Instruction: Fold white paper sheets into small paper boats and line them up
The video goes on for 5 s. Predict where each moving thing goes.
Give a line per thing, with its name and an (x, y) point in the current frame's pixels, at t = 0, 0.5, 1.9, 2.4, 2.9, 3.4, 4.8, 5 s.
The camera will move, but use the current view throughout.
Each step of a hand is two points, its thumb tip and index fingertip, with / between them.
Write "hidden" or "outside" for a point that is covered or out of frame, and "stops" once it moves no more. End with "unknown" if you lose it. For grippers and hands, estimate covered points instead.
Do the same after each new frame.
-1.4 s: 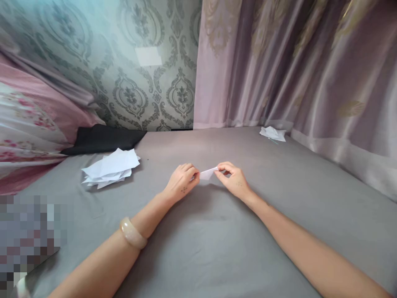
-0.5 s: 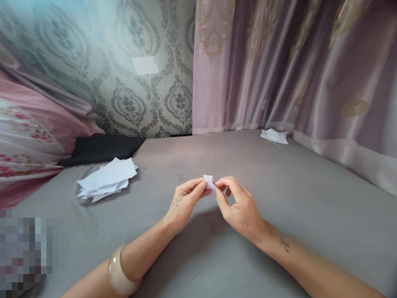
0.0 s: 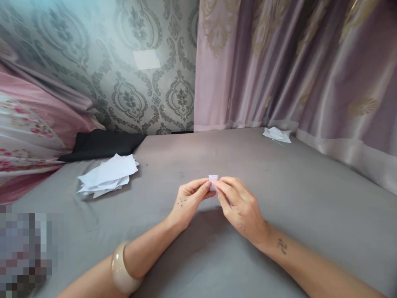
small folded white paper: (213, 182) (211, 182) (211, 197) (212, 196) (210, 202) (206, 203) (207, 206) (216, 195)
left hand: (211, 184)/(215, 179) (211, 184)/(216, 179) (210, 181)/(214, 183) (210, 181)/(211, 180) (207, 183)/(207, 188) (206, 186)/(207, 188) (209, 183)/(209, 189) (207, 186)/(212, 178)
right hand: (222, 191)/(212, 182) (218, 191)/(209, 176) (213, 184)/(211, 191) (210, 187)/(210, 184) (210, 186)/(209, 184) (213, 191)/(203, 186) (210, 191)/(209, 194) (218, 186)/(218, 187)

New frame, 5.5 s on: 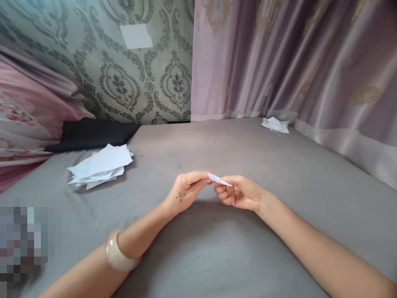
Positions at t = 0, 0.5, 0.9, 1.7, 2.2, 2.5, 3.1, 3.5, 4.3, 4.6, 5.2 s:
small folded white paper: (220, 180) (217, 175) (213, 179) (210, 171) (206, 166) (206, 168) (204, 172) (207, 179) (208, 179) (208, 181) (208, 187)
left hand: (211, 179)/(217, 178) (217, 183)/(219, 184) (209, 172)/(208, 169) (206, 173)/(208, 171) (204, 169)/(205, 167) (204, 169)/(205, 169) (202, 168)/(205, 169) (204, 170)/(207, 170) (206, 171)/(208, 170) stops
right hand: (217, 180)/(217, 185) (216, 173)/(216, 172) (214, 176)/(214, 174) (215, 178)/(215, 179) (210, 172)/(207, 172) (212, 172)/(212, 168) (209, 174)/(201, 168) (207, 171)/(204, 172) stops

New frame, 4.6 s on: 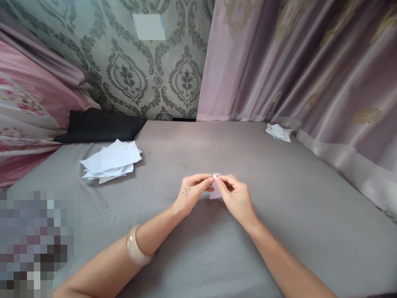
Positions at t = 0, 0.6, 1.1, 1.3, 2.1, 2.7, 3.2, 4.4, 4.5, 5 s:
small folded white paper: (215, 188) (214, 192) (214, 190) (215, 191) (210, 194) (210, 196) (215, 199) (216, 191) stops
left hand: (214, 179)/(216, 178) (212, 180)/(215, 179) (214, 180)/(216, 178) (213, 179)/(215, 179) (210, 180)/(211, 181) (211, 177)/(211, 183) (215, 181)/(216, 186) (217, 183)/(216, 187) (219, 186)/(217, 188) (221, 189)/(219, 192)
right hand: (218, 180)/(213, 182) (215, 177)/(212, 180) (216, 179)/(216, 180) (216, 179)/(217, 176) (217, 185)/(208, 180) (216, 186)/(207, 181) (214, 182)/(209, 185) (221, 177)/(219, 181) (221, 177)/(221, 182) (224, 178)/(223, 185)

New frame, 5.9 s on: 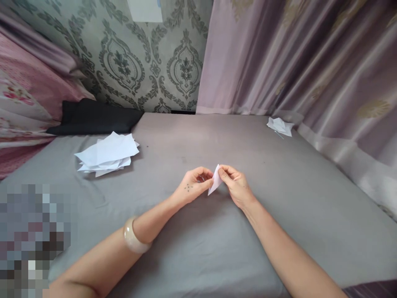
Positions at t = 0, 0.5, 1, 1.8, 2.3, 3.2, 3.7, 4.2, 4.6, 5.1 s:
small folded white paper: (215, 180) (209, 175) (210, 175) (206, 177) (207, 177) (211, 184) (214, 186) (215, 191) (208, 176) (204, 166)
left hand: (215, 181)/(214, 179) (210, 177)/(206, 180) (207, 179)/(206, 178) (206, 176)/(209, 172) (202, 180)/(207, 167) (206, 181)/(212, 170) (214, 187)/(216, 171) (219, 182)/(220, 184) (210, 170)/(211, 171) (207, 160)/(205, 160)
right hand: (219, 169)/(216, 171) (209, 175)/(211, 169) (213, 178)/(209, 178) (211, 178)/(207, 180) (212, 180)/(208, 179) (219, 175)/(212, 176) (220, 176)/(219, 182) (216, 177)/(212, 181) (212, 171)/(207, 172) (206, 161)/(205, 166)

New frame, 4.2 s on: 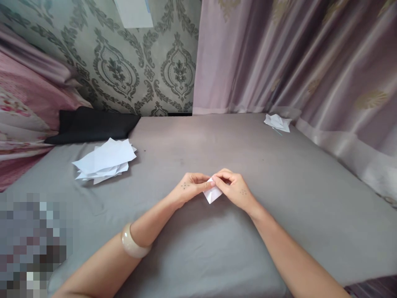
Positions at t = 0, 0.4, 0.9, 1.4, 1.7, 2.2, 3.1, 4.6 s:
small folded white paper: (212, 192) (205, 177) (201, 167) (204, 167) (204, 167) (205, 168) (203, 163) (207, 161)
left hand: (216, 183)/(218, 184) (207, 171)/(208, 172) (204, 161)/(202, 161) (203, 163)/(201, 166) (204, 163)/(202, 166) (204, 164)/(200, 169) (201, 160)/(197, 167) (203, 163)/(204, 164)
right hand: (213, 178)/(209, 182) (209, 172)/(205, 173) (202, 162)/(202, 167) (205, 163)/(204, 166) (201, 169)/(200, 168) (201, 171)/(201, 169) (198, 172)/(199, 169) (206, 162)/(207, 162)

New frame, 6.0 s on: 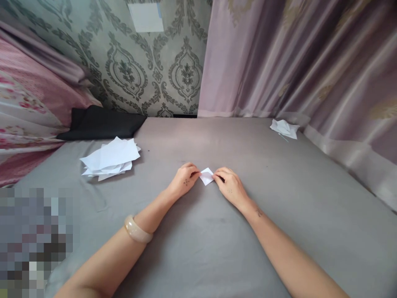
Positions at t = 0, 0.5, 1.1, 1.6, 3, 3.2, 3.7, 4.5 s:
small folded white paper: (207, 176) (207, 176) (207, 176) (209, 176) (205, 168) (205, 166) (207, 172) (205, 175)
left hand: (201, 173)/(203, 176) (201, 171)/(200, 174) (200, 172)/(200, 171) (206, 180)/(208, 180) (201, 163)/(200, 163) (206, 169)/(205, 169) (203, 176)/(205, 175) (199, 177)/(199, 179)
right hand: (215, 176)/(211, 179) (214, 173)/(214, 177) (213, 173)/(215, 178) (215, 177)/(205, 172) (211, 170)/(212, 171) (209, 172)/(210, 171) (213, 174)/(206, 173) (212, 177)/(210, 180)

